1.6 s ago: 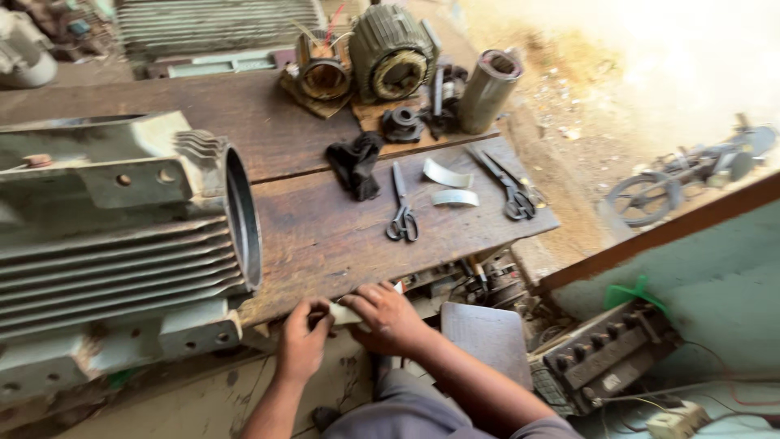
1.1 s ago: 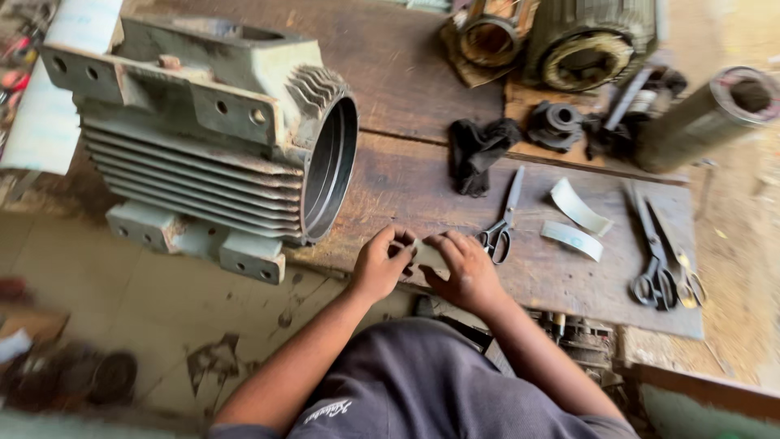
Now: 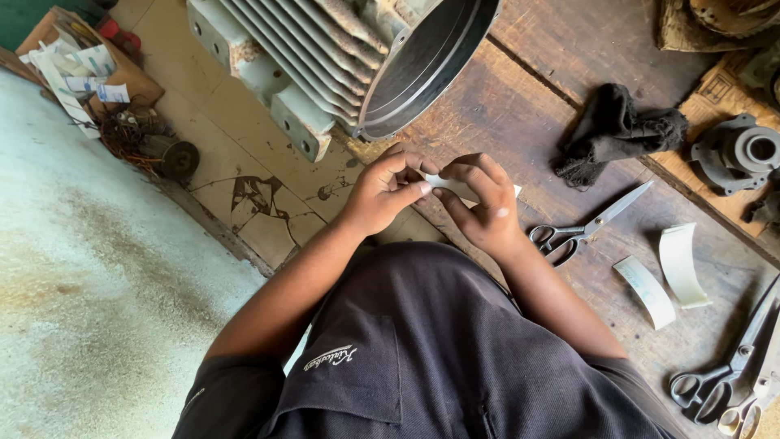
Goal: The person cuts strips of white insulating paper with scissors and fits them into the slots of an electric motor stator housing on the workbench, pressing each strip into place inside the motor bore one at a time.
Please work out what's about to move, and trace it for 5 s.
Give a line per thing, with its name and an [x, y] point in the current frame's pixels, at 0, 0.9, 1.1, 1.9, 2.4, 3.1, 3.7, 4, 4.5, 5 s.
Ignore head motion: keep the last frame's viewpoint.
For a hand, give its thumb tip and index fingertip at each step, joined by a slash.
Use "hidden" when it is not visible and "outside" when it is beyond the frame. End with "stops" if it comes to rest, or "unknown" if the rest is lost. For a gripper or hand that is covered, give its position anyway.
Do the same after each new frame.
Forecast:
white insulating paper strip: [461, 188] [465, 201] [464, 192] [459, 81] [454, 91] [459, 97] [467, 99] [465, 95] [466, 92] hidden
left hand: [425, 184]/[431, 172] [434, 195]/[433, 186] [428, 193]/[424, 170] [429, 158]/[428, 149] [423, 165]/[424, 154] [418, 172]/[420, 160] stops
right hand: [437, 193]/[445, 175] [440, 202]/[445, 188] [441, 190]/[447, 178] [396, 58]/[397, 33] [395, 58]/[401, 34] [406, 77]/[405, 50] [411, 78]/[411, 58] [410, 80]/[408, 57] [407, 81]/[401, 58] [400, 77]/[401, 58]

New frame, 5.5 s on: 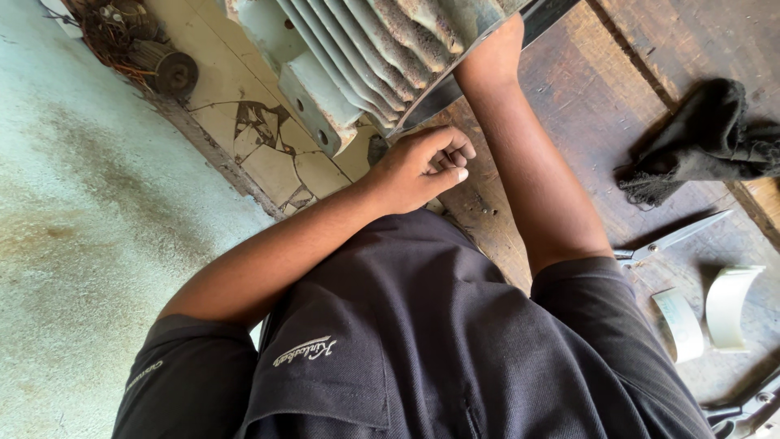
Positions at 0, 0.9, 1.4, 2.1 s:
left hand: [462, 173]/[465, 159] [461, 179]/[464, 164] [470, 181]/[473, 166] [461, 152]/[463, 131]
right hand: [452, 24]/[453, 15] [471, 20]/[469, 15] outside [463, 10]/outside

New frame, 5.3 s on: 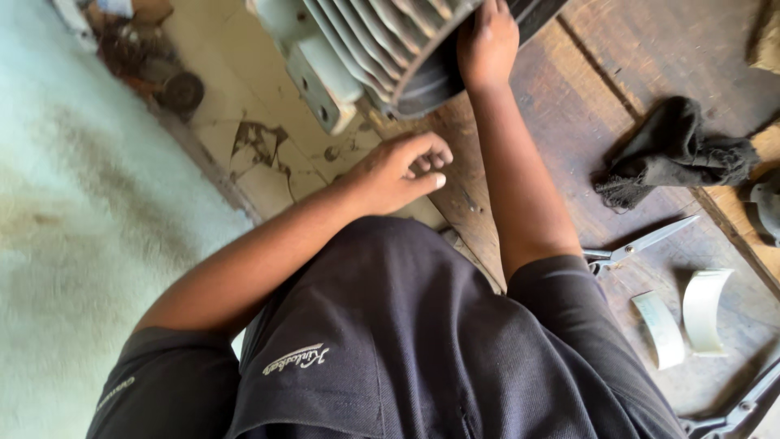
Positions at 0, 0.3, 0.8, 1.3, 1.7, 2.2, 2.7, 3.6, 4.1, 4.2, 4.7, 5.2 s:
left hand: [440, 182]/[443, 162] [343, 163]/[357, 147] outside outside outside [426, 11]/[443, 25] [440, 28]/[419, 42] [436, 19]/[413, 50] [442, 40]/[419, 58] [443, 34]/[422, 51] [407, 10]/[437, 1] [403, 33]/[445, 22]

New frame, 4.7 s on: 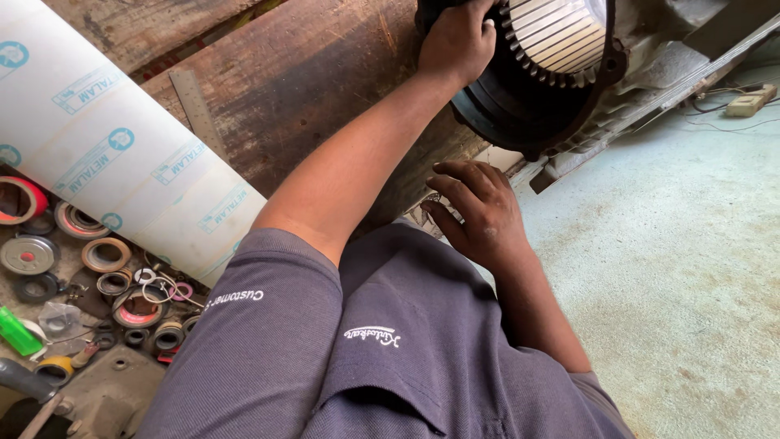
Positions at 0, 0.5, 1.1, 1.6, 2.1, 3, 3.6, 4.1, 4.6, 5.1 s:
white insulating paper strip: outside outside outside outside outside outside outside outside [732, 43] [699, 119]
left hand: [493, 14]/outside [485, 28]/outside [609, 202]/[615, 192] [727, 157]/[754, 138] [765, 62]/outside [759, 19]/outside outside outside [650, 49]/[648, 44] [635, 117]/[634, 115]
right hand: [427, 205]/[433, 181] [437, 209]/[441, 184] [567, 188]/[589, 168] [674, 153]/[696, 133] [674, 25]/[688, 6] outside outside outside [715, 57]/[734, 25] [670, 130]/[681, 109]

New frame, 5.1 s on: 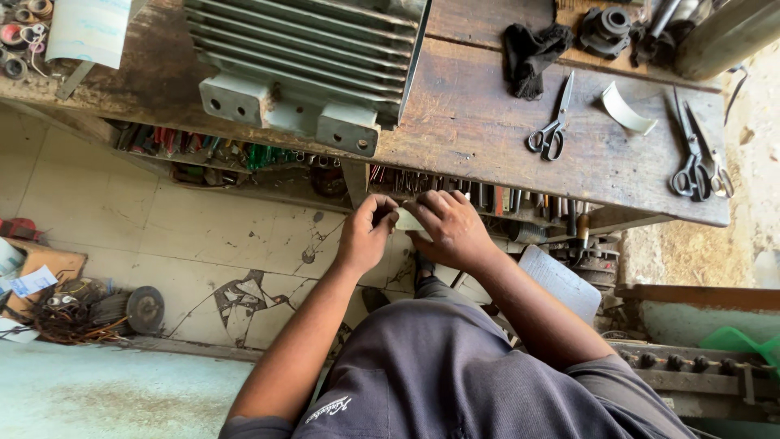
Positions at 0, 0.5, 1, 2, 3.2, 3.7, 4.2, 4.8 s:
white insulating paper strip: [417, 219] [419, 221] [472, 182] [508, 96] [500, 101] [503, 105] [470, 144] [444, 189]
left hand: [397, 213]/[395, 209] [397, 222]/[395, 218] [439, 189]/[441, 184] [462, 116]/[461, 111] [440, 132]/[440, 127] [443, 133]/[440, 129] [421, 169]/[420, 162] [419, 194]/[419, 188]
right hand: [413, 238]/[406, 202] [412, 240]/[406, 208] [456, 201]/[460, 163] [498, 119]/[495, 87] [479, 127]/[474, 97] [476, 129]/[470, 102] [448, 169]/[441, 137] [436, 209]/[430, 173]

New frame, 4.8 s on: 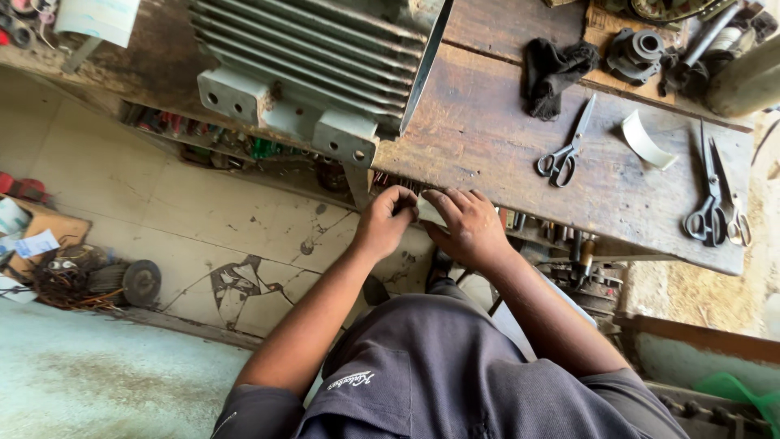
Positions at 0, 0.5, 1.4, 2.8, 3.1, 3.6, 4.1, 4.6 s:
white insulating paper strip: [439, 211] [440, 216] [422, 212] [525, 147] [512, 121] [514, 124] [541, 118] [526, 128]
left hand: [416, 209]/[416, 203] [417, 207]/[417, 203] [402, 201]/[400, 194] [478, 152]/[477, 151] [470, 136]/[468, 132] [508, 141]/[499, 109] [516, 118]/[516, 108] [501, 123]/[499, 121]
right hand: [429, 229]/[426, 192] [431, 231]/[429, 195] [412, 226]/[411, 191] [505, 155]/[508, 124] [543, 115]/[558, 90] [533, 123]/[534, 113] [542, 122]/[544, 112] [522, 144]/[529, 111]

